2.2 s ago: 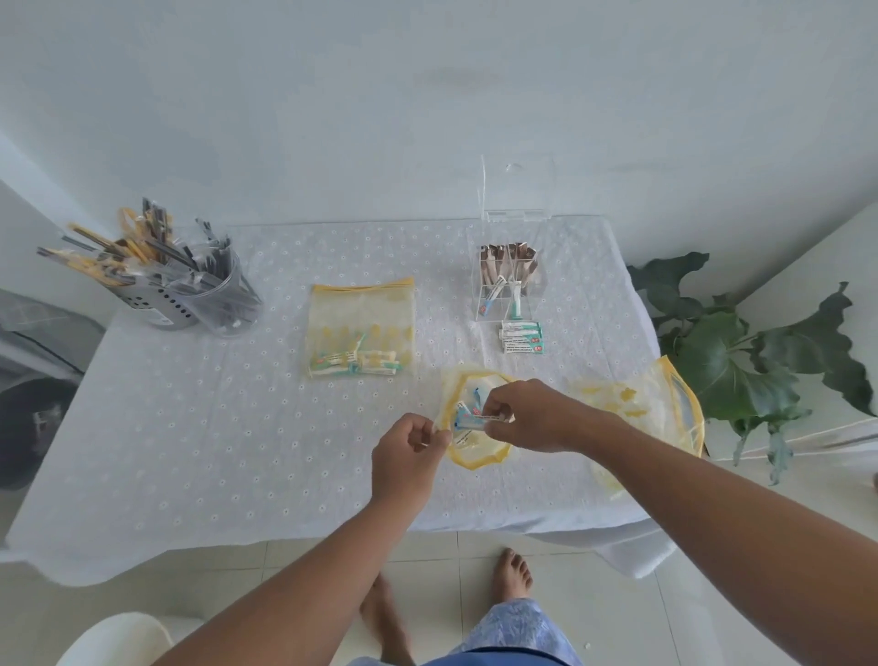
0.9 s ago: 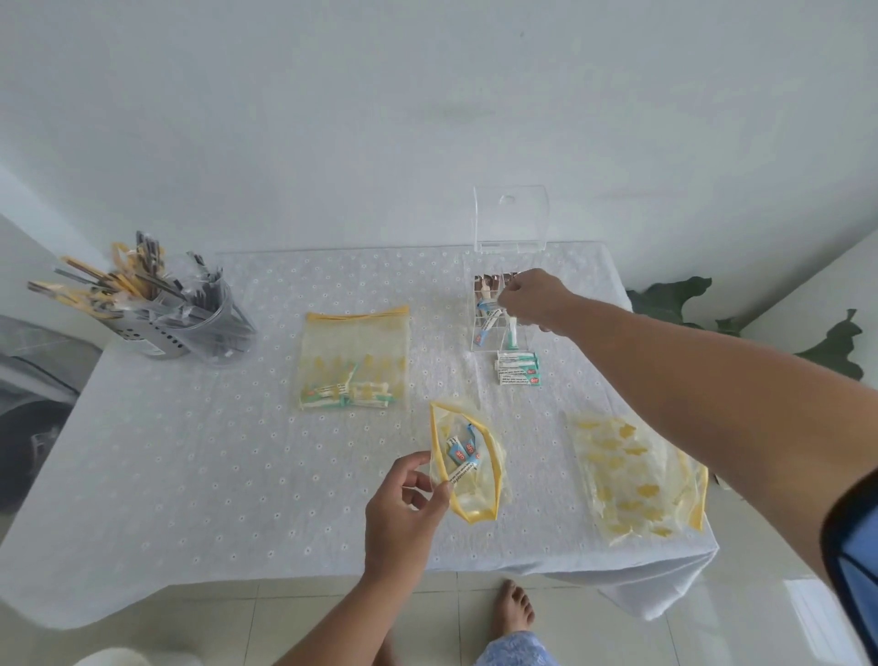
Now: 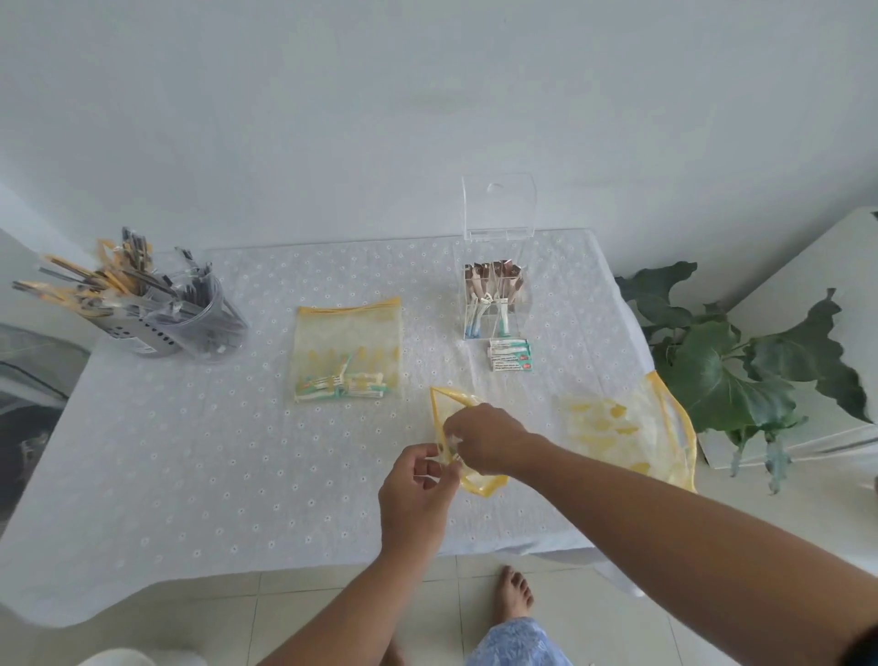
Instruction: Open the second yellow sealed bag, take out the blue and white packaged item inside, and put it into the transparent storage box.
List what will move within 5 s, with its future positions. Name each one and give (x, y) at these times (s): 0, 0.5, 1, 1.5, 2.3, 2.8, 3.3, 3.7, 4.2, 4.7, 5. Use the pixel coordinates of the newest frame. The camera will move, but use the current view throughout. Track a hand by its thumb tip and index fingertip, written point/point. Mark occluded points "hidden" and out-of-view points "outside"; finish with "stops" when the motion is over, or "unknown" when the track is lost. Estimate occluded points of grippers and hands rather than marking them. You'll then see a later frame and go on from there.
small bunch of blue and white sachets: hidden hidden (464, 453) (479, 380) (493, 276) (482, 307) (477, 312) (489, 279) (482, 314) stops
left hand: (460, 462)/(445, 453) (448, 474)/(438, 470) (427, 464)/(423, 470) (429, 467)/(426, 481) (445, 452)/(441, 467) (449, 436)/(444, 448) (444, 446)/(440, 457) (437, 450)/(433, 461) (441, 454)/(436, 467) (447, 455)/(444, 468) (464, 467)/(458, 481)
right hand: (469, 445)/(450, 442) (465, 446)/(464, 443) (461, 458)/(452, 452) (482, 364)/(485, 367) (499, 258)/(504, 263) (487, 271)/(496, 267) (476, 321)/(470, 295) (507, 261)/(498, 263) (495, 273)/(491, 286) (467, 443)/(463, 455) (480, 449)/(476, 441)

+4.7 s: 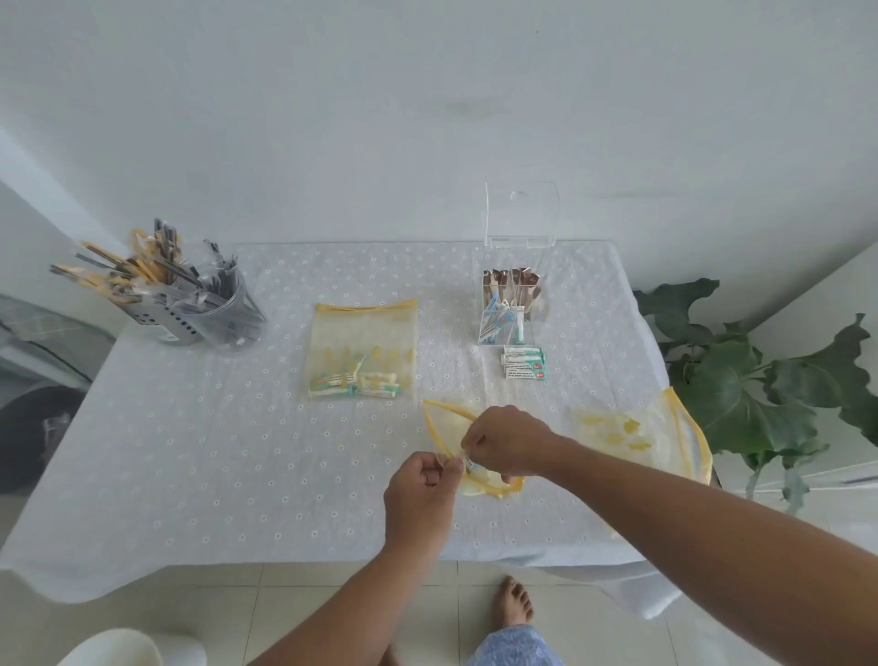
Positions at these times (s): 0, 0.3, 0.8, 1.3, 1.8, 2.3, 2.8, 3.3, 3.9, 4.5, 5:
yellow zip bag: (460, 442) (465, 440) (464, 448) (470, 461) (446, 467) (465, 467) (467, 463) (473, 451) (471, 452) (457, 461) (469, 457)
small bunch of blue and white sachets: hidden hidden hidden (486, 465) (481, 449) (530, 308) (505, 291) (501, 302) stops
left hand: (456, 460)/(453, 473) (473, 473)/(466, 487) (464, 488)/(457, 502) (438, 488)/(437, 498) (391, 502)/(395, 509) (421, 505)/(422, 513) (428, 494)/(426, 502) (433, 479)/(431, 487) (446, 481)/(447, 489) (432, 497)/(434, 505) (443, 494)/(442, 501)
right hand: (476, 449)/(472, 461) (488, 456)/(485, 447) (480, 458)/(474, 455) (486, 473)/(479, 463) (482, 456)/(486, 455) (531, 310)/(536, 315) (513, 285)/(516, 286) (510, 278)/(518, 274) (488, 436)/(474, 438) (475, 460)/(471, 461) (513, 407)/(515, 421)

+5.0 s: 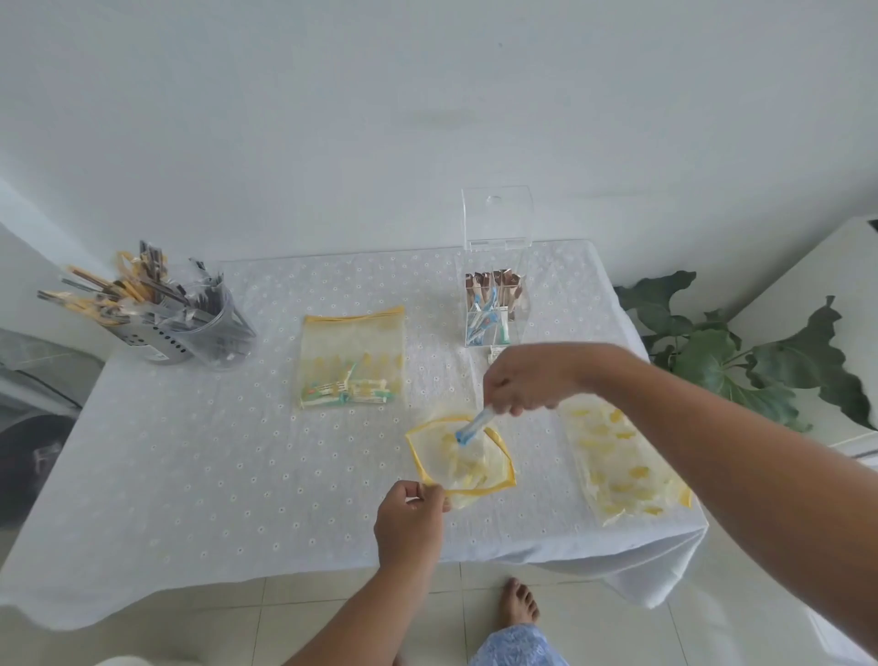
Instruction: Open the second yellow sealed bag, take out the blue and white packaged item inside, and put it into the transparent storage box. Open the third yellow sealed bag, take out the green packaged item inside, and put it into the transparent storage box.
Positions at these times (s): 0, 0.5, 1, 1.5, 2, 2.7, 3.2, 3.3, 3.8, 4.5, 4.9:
yellow zip bag: (461, 455) (444, 461) (422, 446) (453, 428) (523, 439) (622, 445) (630, 445) (627, 446) (619, 442) (572, 416) (572, 416)
blue and white sachet: (475, 426) (482, 289) (475, 307) (486, 317) hidden hidden hidden hidden hidden hidden hidden
left hand: (436, 492)/(436, 499) (425, 497)/(428, 508) (404, 484)/(409, 495) (427, 464)/(431, 474) (493, 447)/(492, 459) (572, 505)/(574, 455) (579, 499)/(580, 455) (580, 503)/(576, 451) (580, 500)/(570, 455) (378, 464)/(382, 445) (295, 446)/(300, 431)
right hand: (499, 402)/(502, 415) (510, 284)/(503, 295) (484, 289)/(487, 298) (485, 368)/(496, 371) (507, 496)/(526, 437) (625, 464)/(641, 453) (648, 473)/(661, 440) (649, 476)/(644, 438) (624, 457)/(636, 457) (455, 426)/(466, 412) (398, 410)/(416, 398)

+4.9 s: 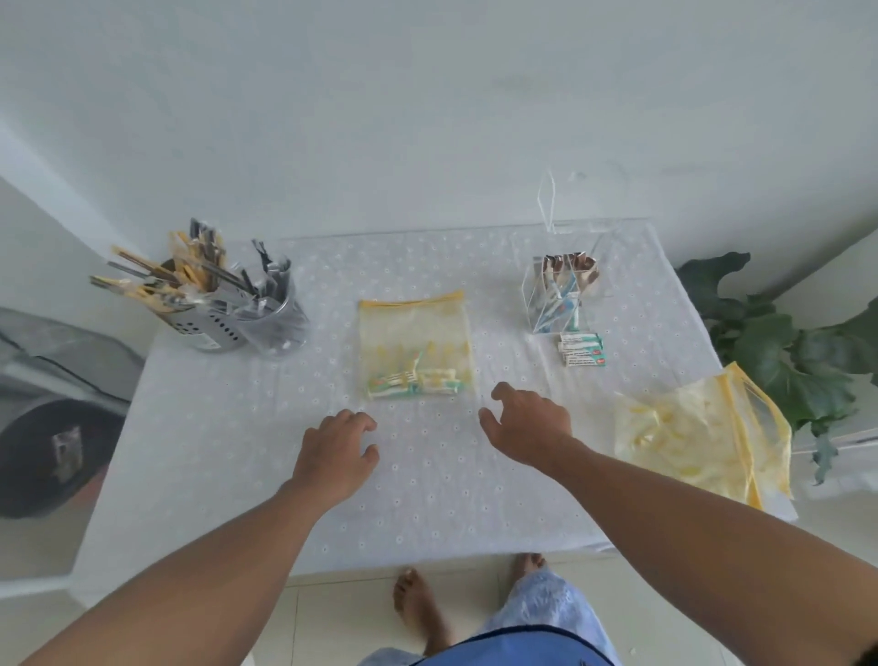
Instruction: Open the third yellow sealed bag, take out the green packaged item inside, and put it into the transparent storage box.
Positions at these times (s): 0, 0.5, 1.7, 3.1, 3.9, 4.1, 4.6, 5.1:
yellow zip bag: (416, 346) (417, 345) (430, 357) (522, 399) (508, 408) (503, 411) stops
left hand: (373, 441)/(373, 425) (366, 392)/(364, 388) (449, 417)/(444, 420) (466, 406)/(469, 401) (486, 433)/(487, 436) (480, 438)/(483, 440) (478, 435)/(478, 437) (467, 432)/(469, 435)
right hand: (483, 404)/(495, 391) (467, 355)/(481, 356) (480, 312)/(488, 326) (561, 350)/(550, 358) (522, 404)/(507, 402) (506, 415)/(507, 400) (492, 418)/(488, 417) (496, 422)/(493, 415)

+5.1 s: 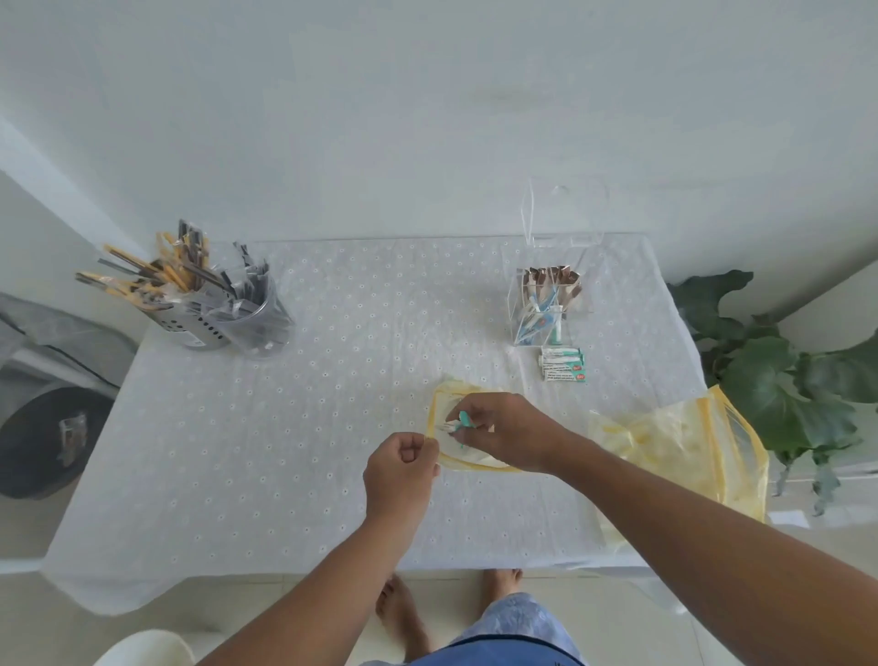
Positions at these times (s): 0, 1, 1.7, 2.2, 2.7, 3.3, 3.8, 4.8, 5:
yellow zip bag: (466, 428) (481, 420) stops
green and white sachets: (462, 420) (579, 278) (577, 295) (575, 296) (573, 307) stops
left hand: (428, 443)/(430, 446) (441, 423)/(440, 426) (444, 414)/(443, 419) (441, 417)/(440, 421) (441, 419)/(439, 422) (452, 425)/(452, 426) (453, 436)/(453, 437) (459, 446)/(459, 447) (454, 441)/(454, 443)
right hand: (456, 434)/(454, 426) (565, 285)/(577, 282) (581, 278)/(583, 299) (581, 270)/(586, 290) (571, 277)/(582, 270) (483, 416)/(464, 403) (469, 446)/(478, 414) (494, 428)/(489, 419) (473, 429)/(469, 418)

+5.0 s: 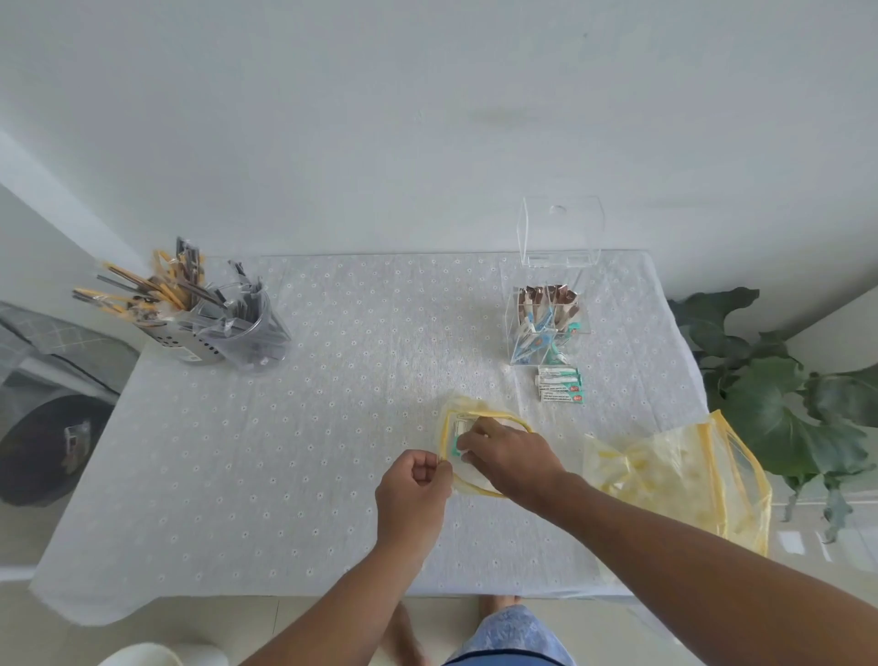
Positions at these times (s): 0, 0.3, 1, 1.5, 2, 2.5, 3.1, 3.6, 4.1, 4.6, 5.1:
green and white sachet: (464, 453) (481, 429) (570, 305) (556, 323) (556, 323) (556, 323) (556, 323) (556, 323) hidden hidden hidden
green and white sachet: hidden hidden hidden hidden hidden hidden hidden (469, 432) (571, 344) (569, 324) (562, 338)
right hand: (465, 452)/(461, 440) (484, 406)/(480, 399) (585, 289)/(581, 285) (579, 299)/(588, 282) (492, 388)/(492, 383) (466, 437)/(451, 434) (466, 438)/(465, 429) (466, 438)/(464, 432) (583, 344)/(590, 355) (585, 316)/(594, 320) (568, 313)/(576, 298)

